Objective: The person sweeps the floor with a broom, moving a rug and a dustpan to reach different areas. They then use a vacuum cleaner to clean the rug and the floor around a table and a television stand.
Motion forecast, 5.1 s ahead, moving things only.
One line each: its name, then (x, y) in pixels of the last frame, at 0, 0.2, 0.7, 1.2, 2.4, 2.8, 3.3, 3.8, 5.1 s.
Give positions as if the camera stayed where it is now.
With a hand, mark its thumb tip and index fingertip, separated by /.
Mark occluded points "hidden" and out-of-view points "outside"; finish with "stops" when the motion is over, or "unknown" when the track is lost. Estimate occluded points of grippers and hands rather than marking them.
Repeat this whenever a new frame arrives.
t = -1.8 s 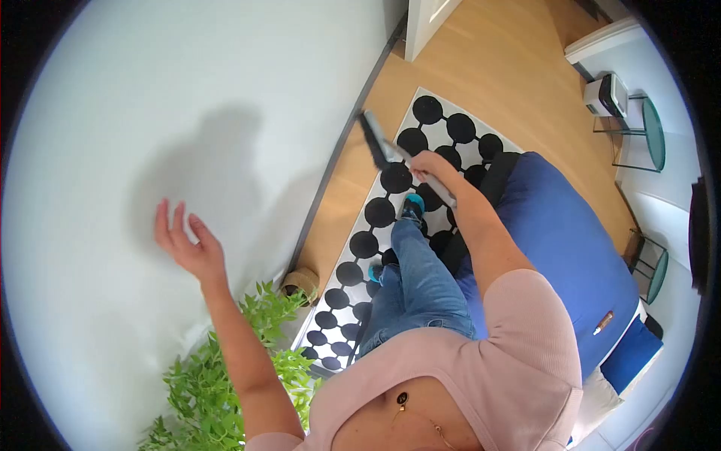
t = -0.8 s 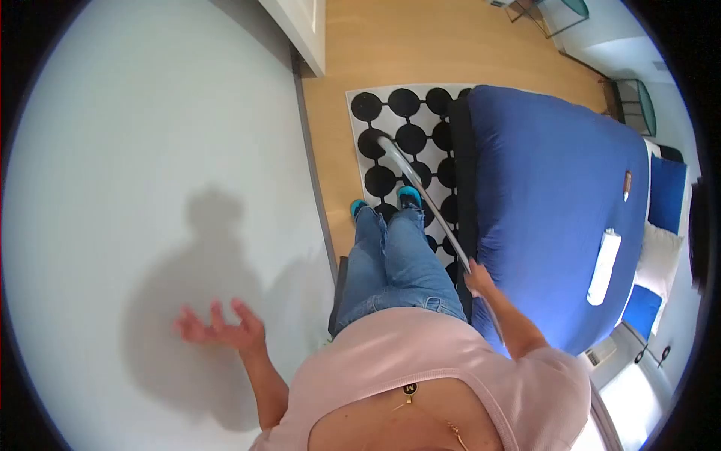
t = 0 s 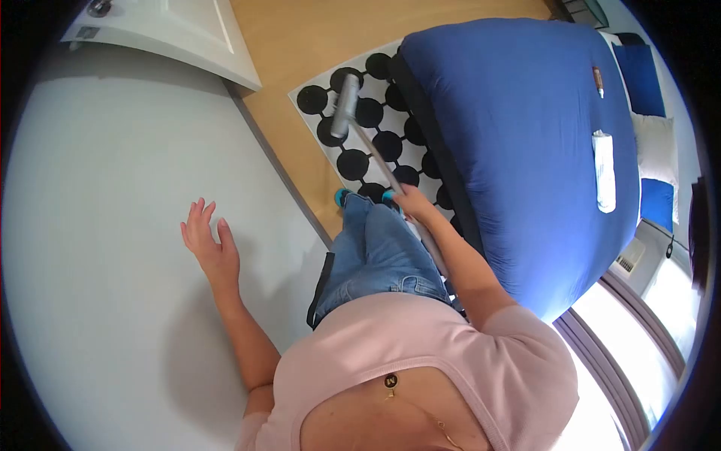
grey long-handled broom: (380, 161) (436, 207) (346, 75) (337, 37) (311, 16) (291, 57) (312, 71) (330, 71) outside
white panelled door with silver knob: (186, 28) (186, 28) (186, 28) (186, 28) hidden hidden outside outside hidden
left hand: (219, 223)/(214, 205) (203, 219)/(196, 203) (175, 107)/(175, 90) (155, 87)/(156, 73) unknown
right hand: (392, 195)/(398, 195) (445, 239)/(447, 238) (349, 93)/(353, 100) (335, 44)/(340, 52) (329, 25)/(333, 26) (298, 62)/(302, 64) (322, 67)/(328, 66) (356, 71)/(353, 76) outside

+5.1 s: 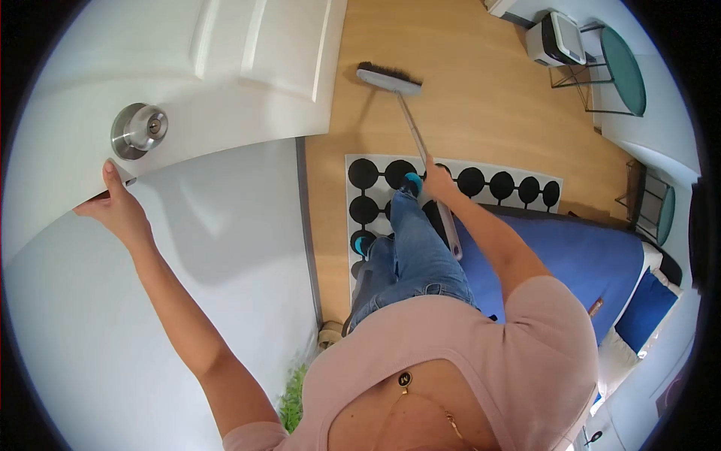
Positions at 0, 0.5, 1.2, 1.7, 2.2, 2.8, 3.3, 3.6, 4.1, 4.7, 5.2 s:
grey long-handled broom: (417, 138) (393, 103) (424, 158) (452, 172) (458, 140) (469, 170) (384, 245) (332, 210) (299, 20) (342, 69) (312, 81)
white panelled door with silver knob: (208, 56) (208, 57) (207, 56) (212, 46) (207, 12) outside outside outside stops
left hand: (111, 157)/(81, 175) (110, 159)/(86, 176) (111, 153)/(84, 173) (109, 152)/(81, 175) (104, 154)/(77, 173) (119, 188)/(76, 207) (132, 213)/(92, 172) (87, 202)/(76, 186) (116, 174)/(115, 161) (141, 202)/(139, 188) (149, 217)/(148, 206)
right hand: (429, 179)/(431, 160) (399, 112)/(405, 114) (446, 177)/(446, 174) (481, 205)/(477, 201) (473, 175)/(473, 165) (475, 215)/(478, 204) (409, 286)/(410, 275) (353, 240)/(357, 243) (307, 35)/(312, 31) (361, 94)/(363, 79) (328, 92)/(328, 99)

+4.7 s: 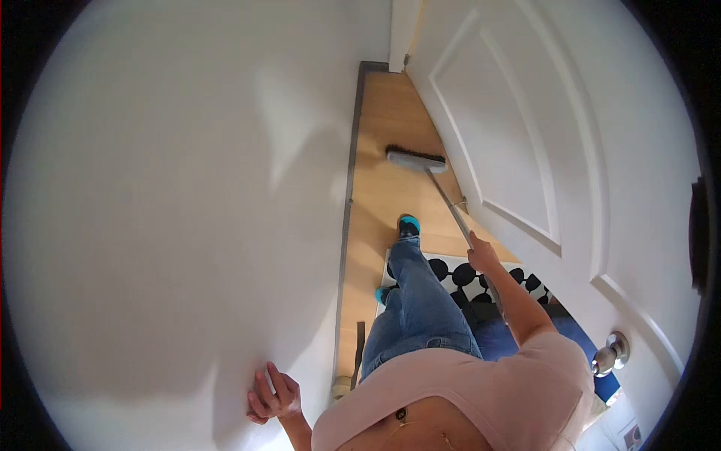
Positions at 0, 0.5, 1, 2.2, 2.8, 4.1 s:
grey long-handled broom: (453, 210) (425, 218) (402, 167) (434, 269) (418, 271) (404, 203)
left hand: (269, 375)/(268, 364) (264, 373)/(263, 364) (266, 374)/(263, 365) (321, 275)/(325, 265) (307, 300)/(308, 290) (314, 303)/(313, 291)
right hand: (470, 249)/(471, 228) (440, 237)/(440, 246) (409, 176)/(412, 186) (432, 288)/(431, 289) (414, 289)/(415, 290) (401, 211)/(400, 215)

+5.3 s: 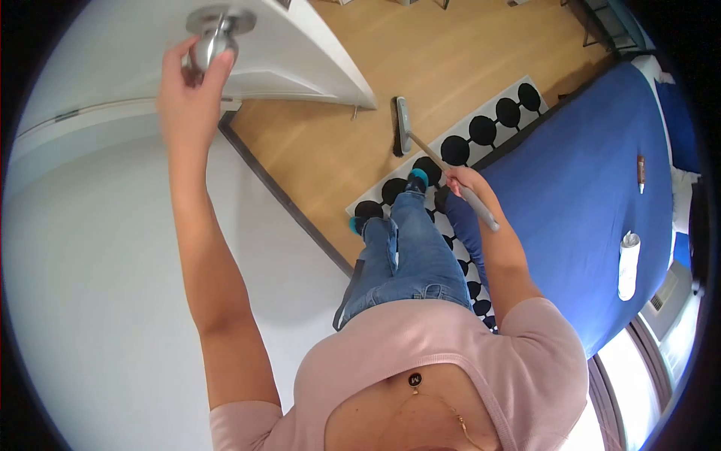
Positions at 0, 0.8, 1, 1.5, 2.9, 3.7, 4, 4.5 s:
grey long-handled broom: (433, 156) (391, 125) (383, 128) (512, 164) (293, 63) (378, 22) outside outside
white panelled door with silver knob: (248, 51) (132, 198) (139, 204) (139, 208) (135, 167) stops
left hand: (226, 52)/(200, 45) (177, 294)/(176, 287) (162, 324)/(164, 309) (132, 388)/(134, 400) (121, 156)/(114, 149) (67, 148)/(56, 150) (68, 145)/(57, 146) (67, 158)/(57, 160)
right hand: (445, 172)/(448, 177) (402, 141)/(405, 140) (397, 146)/(398, 144) (516, 194)/(521, 200) (300, 84)/(307, 89) (377, 35)/(383, 36) outside outside

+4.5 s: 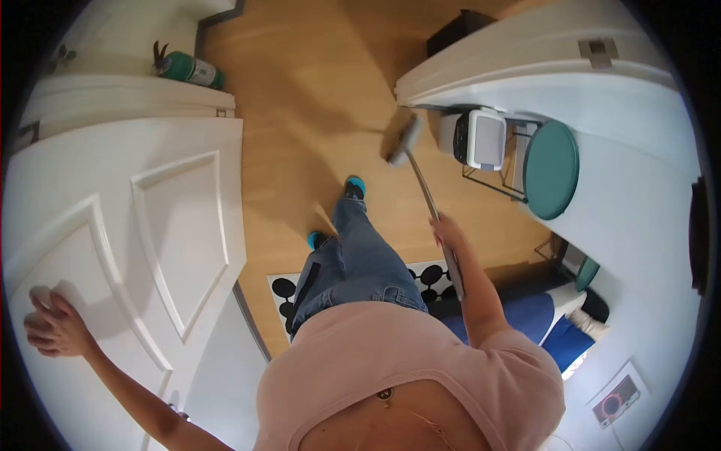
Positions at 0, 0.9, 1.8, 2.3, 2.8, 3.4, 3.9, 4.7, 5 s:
grey long-handled broom: (426, 192) (333, 201) (322, 110) hidden hidden (296, 103) (303, 99) (388, 101) (348, 55)
right hand: (430, 220)/(432, 223) (368, 246)/(369, 241) (346, 133)/(350, 139) unknown

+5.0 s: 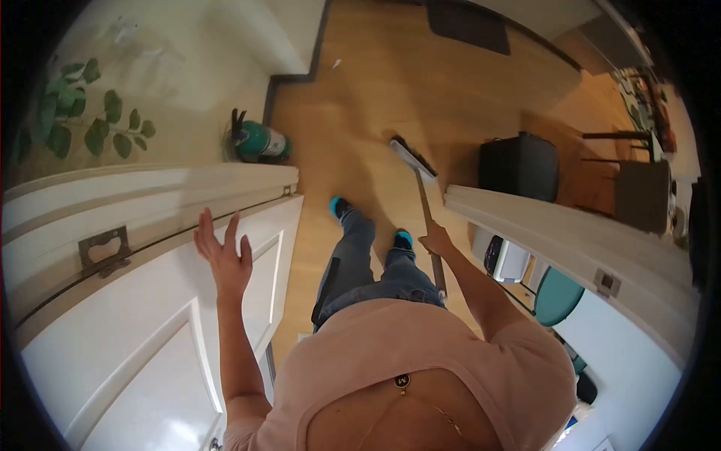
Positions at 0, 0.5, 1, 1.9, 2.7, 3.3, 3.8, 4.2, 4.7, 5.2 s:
grey long-handled broom: (425, 203) (338, 154) (315, 140) (290, 94) (343, 138) (447, 150) (482, 164) (491, 137) (383, 99) (381, 36)
left hand: (241, 238)/(235, 216) (227, 220)/(229, 200) (232, 216)/(229, 196) (233, 205)/(221, 181) (234, 204)/(224, 179) (275, 150)/(267, 125) (322, 126)/(318, 101) (316, 123)/(314, 100) (286, 74)/(297, 53) outside
right hand: (425, 235)/(429, 228) (339, 180)/(345, 184) (317, 158)/(325, 163) (297, 106)/(300, 112) (353, 154)/(356, 160) (458, 170)/(458, 174) (490, 188)/(490, 190) (493, 156)/(494, 151) (398, 112)/(401, 117) (383, 51)/(383, 56)

